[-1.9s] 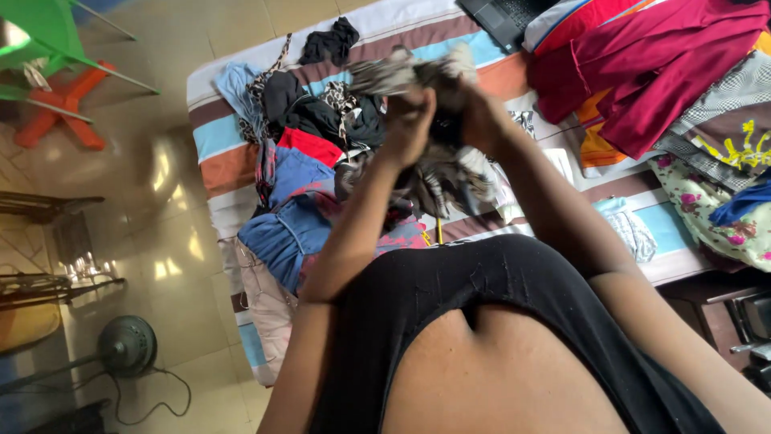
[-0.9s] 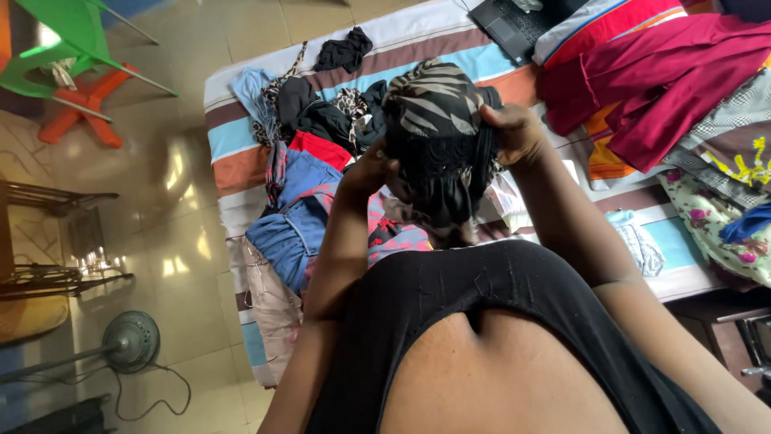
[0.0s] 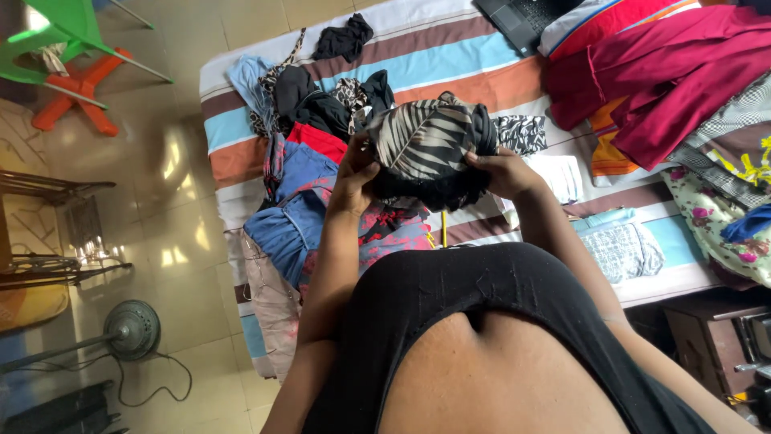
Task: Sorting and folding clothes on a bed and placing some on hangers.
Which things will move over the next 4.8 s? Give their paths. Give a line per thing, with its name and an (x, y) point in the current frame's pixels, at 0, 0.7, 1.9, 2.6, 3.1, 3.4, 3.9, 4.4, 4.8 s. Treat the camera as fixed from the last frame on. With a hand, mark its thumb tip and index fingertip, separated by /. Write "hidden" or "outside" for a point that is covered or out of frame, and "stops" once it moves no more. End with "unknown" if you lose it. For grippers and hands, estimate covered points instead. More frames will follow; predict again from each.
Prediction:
black leaf-print garment: (428, 151) (433, 162) (432, 156) (411, 165) (457, 170) (462, 177) (486, 173) (486, 169) (510, 115)
blue and pink floral garment: (319, 217) (319, 217) (319, 217) (319, 217) (319, 217) (319, 217) (315, 190) (305, 135) (414, 122)
white clip hanger: hidden hidden hidden hidden hidden hidden hidden (287, 148) (409, 69)
left hand: (378, 167)/(372, 132) (373, 179)/(377, 157) (391, 165)/(393, 162) (334, 187)/(329, 171) (315, 285)/(300, 296) (302, 287)/(292, 308) (288, 260)/(294, 265) (299, 208)/(308, 215) (384, 150)/(386, 158)
right hand: (473, 154)/(469, 152) (475, 152)/(464, 151) (467, 112)/(450, 113) (450, 140)/(435, 149) (493, 148)/(471, 146) (499, 157)/(480, 152) (524, 158)/(506, 155) (533, 152)/(511, 144) (483, 139)/(468, 142)

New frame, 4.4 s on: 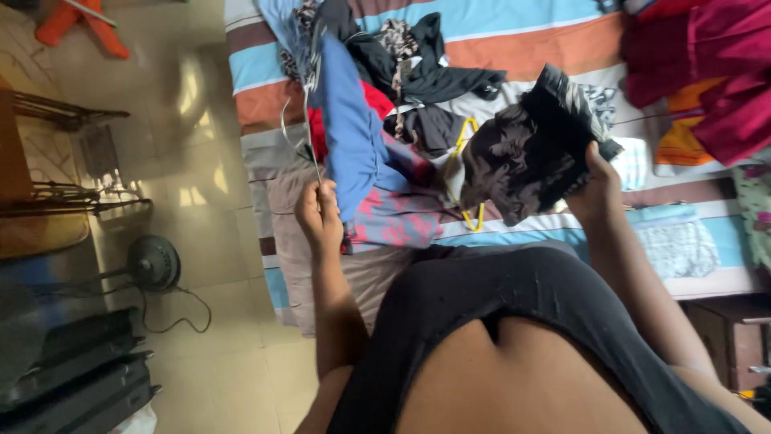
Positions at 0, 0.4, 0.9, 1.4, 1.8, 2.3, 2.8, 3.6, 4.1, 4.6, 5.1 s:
black leaf-print garment: (530, 154) (559, 90) (536, 79) (517, 76) (574, 98) (547, 53) (514, 90) (422, 105) (443, 120) (342, 181) (312, 229)
blue and pink floral garment: (367, 169) (459, 110) (472, 225) (467, 217) (468, 203) (474, 188) (416, 209) (466, 161) (442, 235) (423, 164) (386, 185)
white clip hanger: (308, 115) (460, 35) (570, 84) (587, 112) (547, 73) (536, 37) (518, 35) (388, 49) (396, 85) (247, 183) (246, 275)
left hand: (320, 185)/(329, 191) (429, 140)/(428, 145) (505, 160)/(493, 159) (517, 172)/(509, 169) (493, 150)/(488, 150) (500, 122)/(491, 131) (486, 111)/(477, 122) (390, 119)/(390, 127) (392, 151)/(398, 154) (275, 234)/(284, 233) (267, 294)/(276, 287)
right hand: (591, 141)/(563, 128) (534, 121)/(515, 122) (459, 111)/(459, 101) (412, 97)/(425, 80) (470, 156)/(463, 125) (510, 125)/(527, 105) (461, 219)/(456, 181) (472, 222)/(462, 207) (488, 222)/(486, 210) (483, 220)/(482, 207) (513, 218)/(511, 211)

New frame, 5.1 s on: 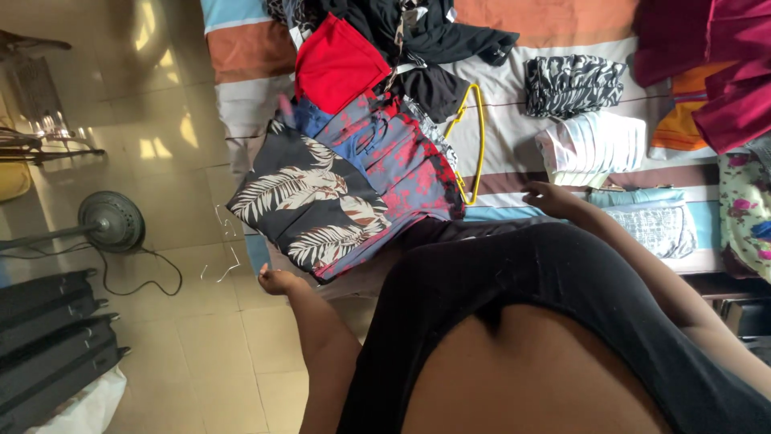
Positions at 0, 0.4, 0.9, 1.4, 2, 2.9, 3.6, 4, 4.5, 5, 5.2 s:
white clip hanger: (229, 247) (246, 236) hidden hidden hidden hidden hidden hidden hidden hidden hidden
yellow plastic hanger: (467, 142) (467, 142) (467, 142) (467, 142) (467, 142) (467, 142) (438, 120) (489, 130) (531, 88) (496, 114) (502, 116)
black garment with white stripes: (452, 36) (452, 36) (452, 36) (452, 36) outside (410, 143) (388, 178) (378, 220) (316, 198) (312, 181) (266, 164)
left hand: (255, 270)/(264, 261) (288, 244)/(284, 248) (374, 175)/(339, 161) (369, 171)/(335, 163) (369, 173)/(339, 166) (372, 189)/(368, 173) (358, 289)/(369, 284) (359, 253)/(364, 245) (286, 232)/(263, 229) (261, 206)/(242, 196) (252, 185)/(226, 172)
right hand: (524, 202)/(521, 193) (532, 200)/(531, 198) (526, 217)/(523, 214) (494, 140)/(490, 138) (475, 38)/(473, 35) (461, 207)/(456, 210) (447, 133)/(442, 137) (507, 162)/(500, 157) (550, 137)/(539, 136) (522, 142)/(514, 140) (521, 143)/(512, 141)

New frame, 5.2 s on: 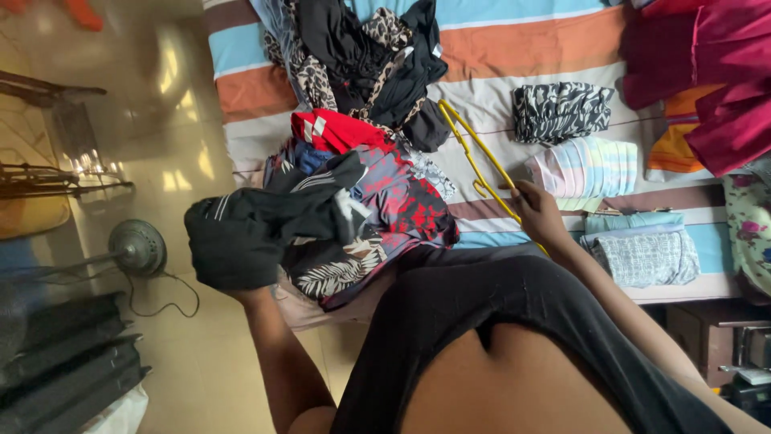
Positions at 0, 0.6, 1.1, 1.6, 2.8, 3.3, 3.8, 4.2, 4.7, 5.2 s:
yellow plastic hanger: (488, 169) (505, 177) (502, 157) (468, 150) (445, 115) stops
black garment with white stripes: (265, 223) (274, 163) (187, 53) (278, 85) stops
black garment with leopard-print trim: (343, 51) (343, 51) (343, 51) (343, 51) (343, 51) (343, 51) (343, 51) (333, 13) (350, 41) (413, 204)
small white cloth: hidden hidden hidden hidden (376, 93) (423, 148) hidden hidden hidden outside
light blue garment: (277, 27) (277, 27) (277, 27) hidden hidden hidden hidden hidden (280, 39) (268, 6)
left hand: (255, 237)/(231, 226) (234, 168)/(218, 148) (141, 72)/(132, 34) (377, 192)/(353, 185) (390, 194)/(376, 193) (394, 190)/(371, 181) (391, 184)/(360, 166) (388, 183)/(363, 170) (382, 170)/(364, 168) (388, 171)/(387, 173)
right hand: (509, 192)/(501, 189) (523, 204)/(513, 201) (519, 200)/(509, 194) (471, 176)/(467, 171) (379, 117)/(387, 104) (429, 168)/(425, 147) unknown

